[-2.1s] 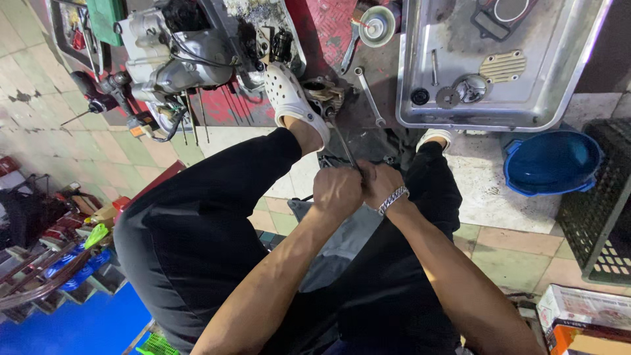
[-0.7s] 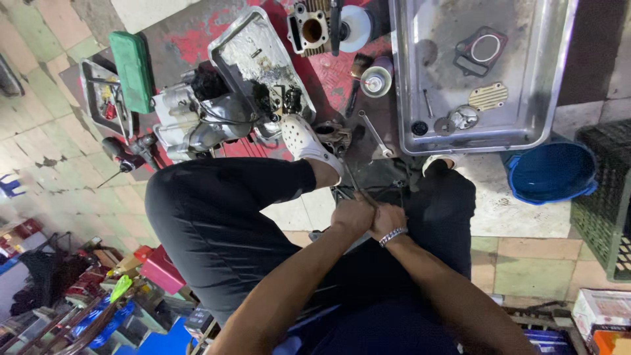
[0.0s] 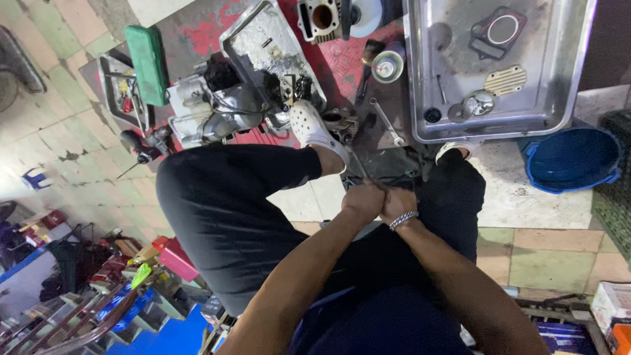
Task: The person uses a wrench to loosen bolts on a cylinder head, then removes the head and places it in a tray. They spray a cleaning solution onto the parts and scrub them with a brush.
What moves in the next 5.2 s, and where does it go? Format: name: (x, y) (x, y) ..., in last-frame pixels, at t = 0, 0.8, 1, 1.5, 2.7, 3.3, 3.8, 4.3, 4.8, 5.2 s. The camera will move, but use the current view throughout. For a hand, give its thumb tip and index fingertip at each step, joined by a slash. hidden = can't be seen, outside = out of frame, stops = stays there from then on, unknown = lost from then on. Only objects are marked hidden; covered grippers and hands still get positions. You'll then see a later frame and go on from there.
T-handle socket wrench: (363, 172) (356, 181) (352, 173) (355, 175) (358, 160) (363, 157) (353, 151) (357, 173) (338, 120) (315, 102)
finned cylinder head: (340, 124) (340, 124) (340, 124) (340, 124) (340, 124) (340, 124) (321, 113) (325, 119) (324, 138) (331, 146)
left hand: (373, 201)/(370, 194) (376, 213)/(375, 209) (380, 210)/(376, 207) (382, 210)/(379, 206) (370, 187)/(368, 187) (360, 189)/(354, 159) (312, 147)/(296, 120) (308, 142)/(303, 113) (314, 167)/(293, 140) (315, 172)/(293, 144)
right hand: (370, 202)/(368, 180) (376, 213)/(384, 202) (378, 209)/(390, 204) (378, 212)/(391, 203) (365, 196)/(377, 191) (375, 180)/(374, 166) (371, 153)/(385, 157) (388, 140)/(403, 148) (384, 116)/(377, 112) (370, 109)/(369, 109)

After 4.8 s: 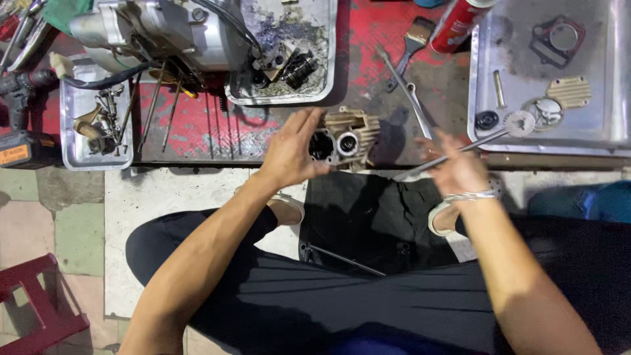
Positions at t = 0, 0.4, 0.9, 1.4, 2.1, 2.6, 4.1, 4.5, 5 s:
T-handle socket wrench: (414, 104) (398, 110) stops
finned cylinder head: (342, 141) (352, 153) (365, 156) (364, 159) (357, 157) (281, 154) (212, 128) stops
greasy metal tray: (286, 41) (286, 41) (286, 41) (286, 41) (286, 41) (286, 41) (327, 67) (331, 76) (331, 76)
black folding stool: (355, 261) (355, 261) (355, 261) (355, 261) (355, 261) (355, 261) (355, 261) (355, 261) (358, 247)
left hand: (327, 169)/(321, 108) (332, 177)/(321, 114) (328, 177)/(318, 108) (327, 180)/(319, 109) (334, 179)/(316, 114) (266, 179)/(247, 124) (294, 141)/(280, 131) (327, 199)/(320, 199) (347, 274)/(340, 274)
right hand: (447, 138)/(433, 132) (414, 129)/(410, 130) (396, 120)/(362, 126) (399, 124)/(368, 131) (379, 146)/(362, 140) (353, 132)/(348, 136) (381, 128)/(381, 133) (365, 220)/(370, 213) (369, 259)/(374, 250)

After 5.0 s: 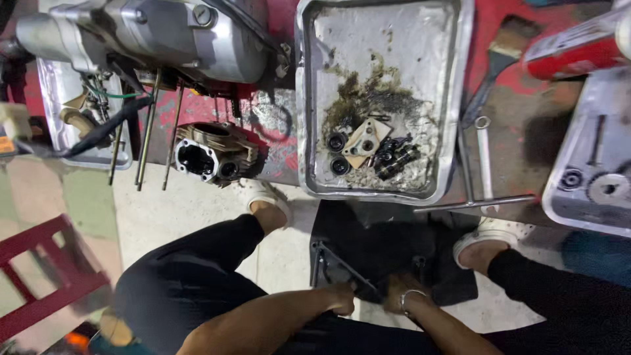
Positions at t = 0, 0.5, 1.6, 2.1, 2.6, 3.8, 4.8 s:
finned cylinder head: (214, 154) (214, 154) (194, 190) stops
yellow-handled screwdriver: (171, 100) (171, 100) (171, 100) (224, 170) (317, 295) (404, 252) (394, 270)
triangular finned side cover: (366, 143) (366, 143) (366, 143) (366, 143) (366, 143) (363, 193) (384, 211)
black folding stool: (367, 281) (356, 262) (346, 269) stops
left hand: (352, 314)/(344, 309) (334, 272)/(337, 267) (185, 152)/(186, 127) (152, 145)/(151, 132) (322, 325)/(314, 303) (345, 213)/(364, 178) (382, 266)/(365, 206)
right hand: (377, 294)/(383, 278) (382, 265)/(386, 253) (239, 213)/(256, 167) (310, 265)/(309, 236) (341, 247)/(327, 235) (385, 215)/(382, 200) (408, 213)/(383, 208)

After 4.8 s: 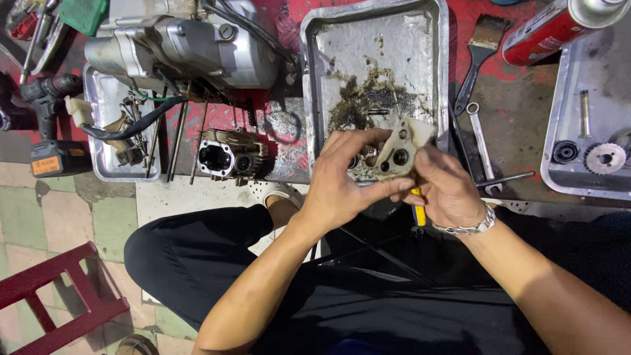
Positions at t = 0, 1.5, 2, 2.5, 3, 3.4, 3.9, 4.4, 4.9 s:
yellow-handled screwdriver: (416, 182) (405, 193) (427, 159) (424, 158) (423, 164) (422, 166) (426, 158) (431, 148) (448, 162)
triangular finned side cover: (402, 150) (393, 156) (377, 152) (375, 153) (376, 152) (376, 151) (391, 156) (395, 161) (399, 158)
left hand: (406, 185)/(386, 136) (404, 185)/(375, 131) (385, 177)/(362, 127) (381, 174)/(360, 125) (380, 172)/(362, 125) (384, 174)/(361, 125) (391, 182)/(375, 132) (392, 187)/(382, 133) (391, 189)/(377, 139)
right hand: (424, 153)/(401, 157) (417, 161)/(401, 166) (434, 161)/(448, 161) (431, 161)/(445, 162) (425, 169)/(434, 178) (424, 167)/(429, 176) (415, 161)/(415, 138) (406, 157)/(404, 143) (436, 145)/(426, 146)

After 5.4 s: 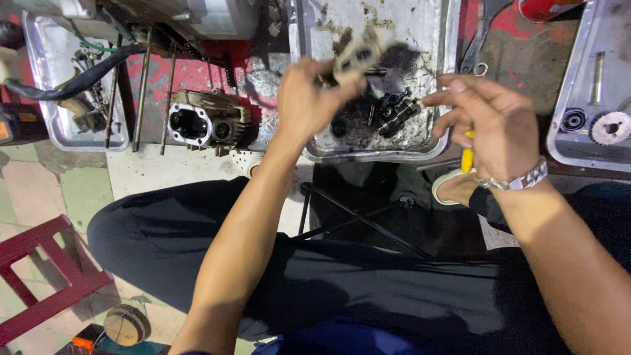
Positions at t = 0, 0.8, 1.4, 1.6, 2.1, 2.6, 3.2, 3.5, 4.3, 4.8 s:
yellow-handled screwdriver: (469, 123) (471, 110) (493, 84) (499, 85) (498, 92) stops
triangular finned side cover: (360, 54) (355, 37) stops
black oily camshaft: (399, 116) (399, 116) (399, 116) (390, 122) (372, 75) (378, 59) stops
left hand: (361, 91)/(336, 71) (341, 123)/(338, 114) (387, 146)/(369, 130) (374, 135)/(357, 136) (356, 88)/(336, 100) (341, 97)/(334, 86) (377, 140)/(379, 121) (377, 143)/(374, 131) (437, 83)/(413, 89) unknown
right hand: (455, 90)/(440, 87) (466, 124)/(477, 89) (479, 123)/(493, 87) (485, 118)/(496, 87) (457, 113)/(485, 81) (436, 127)/(462, 88) (450, 114)/(462, 101) (453, 113)/(487, 95) (478, 118)/(514, 85) (485, 107)/(509, 70)

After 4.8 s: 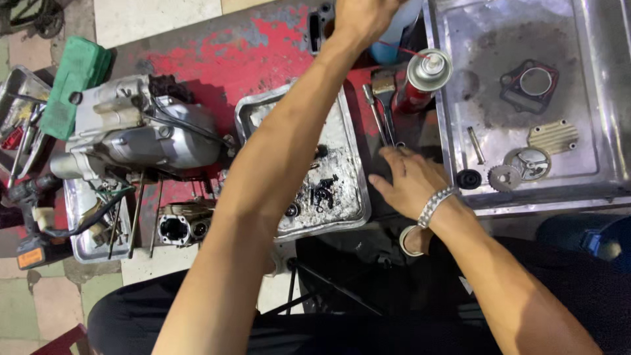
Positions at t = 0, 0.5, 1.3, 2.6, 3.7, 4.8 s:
greasy metal tray: (306, 160) (306, 160) (306, 147) stops
blue spray bottle: (380, 82) (374, 131) (393, 256) (399, 250) stops
right hand: (373, 176)/(387, 148) (338, 193)/(400, 120) (348, 227)/(354, 197) (350, 223)/(364, 210) (351, 224)/(364, 212) (347, 223)/(358, 214)

